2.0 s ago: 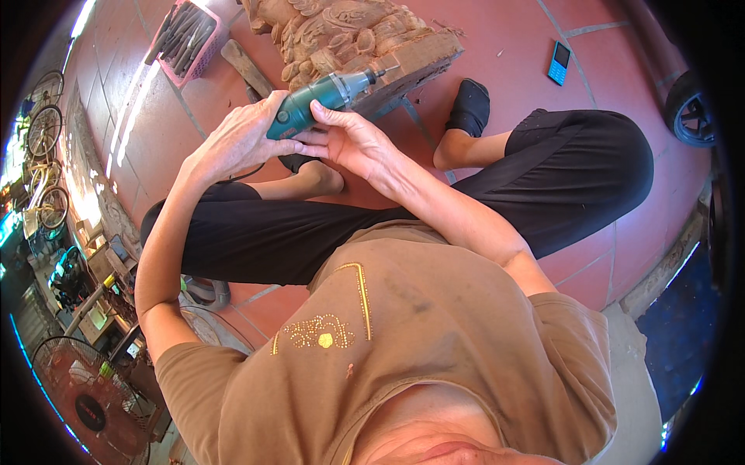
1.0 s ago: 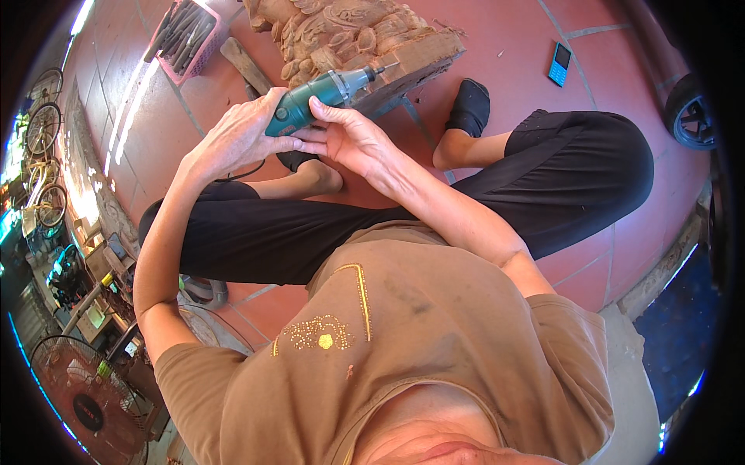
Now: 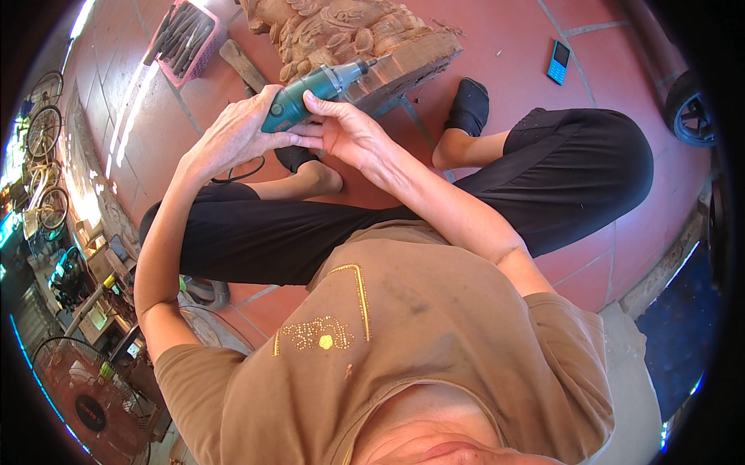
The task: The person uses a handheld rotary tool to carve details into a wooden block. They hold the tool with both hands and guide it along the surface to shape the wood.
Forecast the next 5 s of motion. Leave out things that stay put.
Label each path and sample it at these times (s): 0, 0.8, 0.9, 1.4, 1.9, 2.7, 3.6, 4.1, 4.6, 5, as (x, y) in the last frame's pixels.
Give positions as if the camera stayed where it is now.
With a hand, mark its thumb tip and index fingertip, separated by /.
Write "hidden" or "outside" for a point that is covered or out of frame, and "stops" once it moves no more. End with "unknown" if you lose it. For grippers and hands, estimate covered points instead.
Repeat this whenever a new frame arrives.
green rotary tool: (313, 90) (313, 91) (314, 91) (318, 96) (320, 100) (323, 103) (321, 105) (320, 102) (317, 96) (315, 92)
left hand: (294, 139)/(280, 96) (296, 142)/(278, 99) (295, 142)/(277, 100) (296, 146)/(279, 108) (298, 148)/(282, 111) (297, 151)/(286, 111) (296, 152)/(282, 113) (296, 149)/(285, 106) (294, 146)/(281, 104) (294, 143)/(281, 98)

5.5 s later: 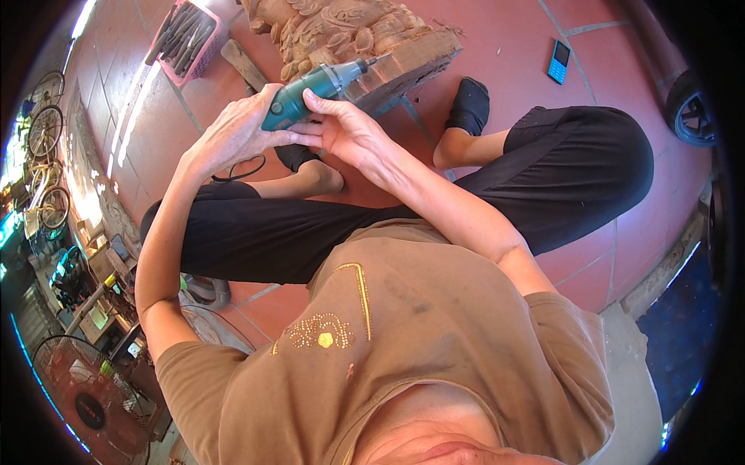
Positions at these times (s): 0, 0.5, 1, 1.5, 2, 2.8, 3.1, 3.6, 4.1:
right hand: (305, 91)/(290, 95) (303, 89)/(290, 94) (306, 92)/(292, 97) (309, 97)/(293, 100) (312, 102)/(296, 105) (315, 102)/(298, 104) (315, 103)/(298, 105) (311, 98)/(296, 100) (309, 93)/(294, 97)

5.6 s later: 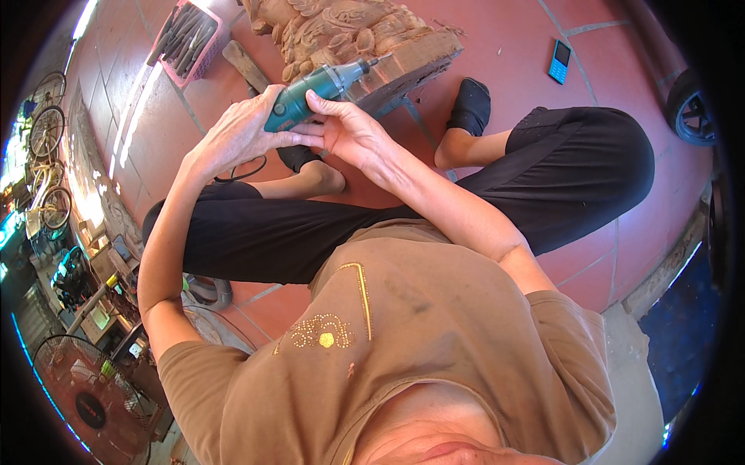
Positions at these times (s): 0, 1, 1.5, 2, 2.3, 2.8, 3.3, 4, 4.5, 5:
green rotary tool: (315, 90) (321, 97) (322, 101) (322, 101) (320, 97) (315, 90) (315, 91) (315, 90) (294, 85) (323, 90)
left hand: (299, 138)/(282, 98) (297, 146)/(286, 106) (296, 151)/(290, 104) (298, 149)/(287, 107) (297, 145)/(283, 106) (295, 140)/(282, 97) (292, 141)/(282, 95) (297, 139)/(288, 95) (277, 138)/(271, 85) (307, 147)/(297, 90)
right hand: (308, 91)/(294, 96) (313, 101)/(297, 103) (315, 104)/(300, 106) (314, 103)/(299, 105) (313, 100)/(297, 102) (307, 92)/(293, 96) (308, 93)/(293, 97) (311, 90)/(294, 95) (291, 83)/(275, 86) (311, 100)/(301, 94)

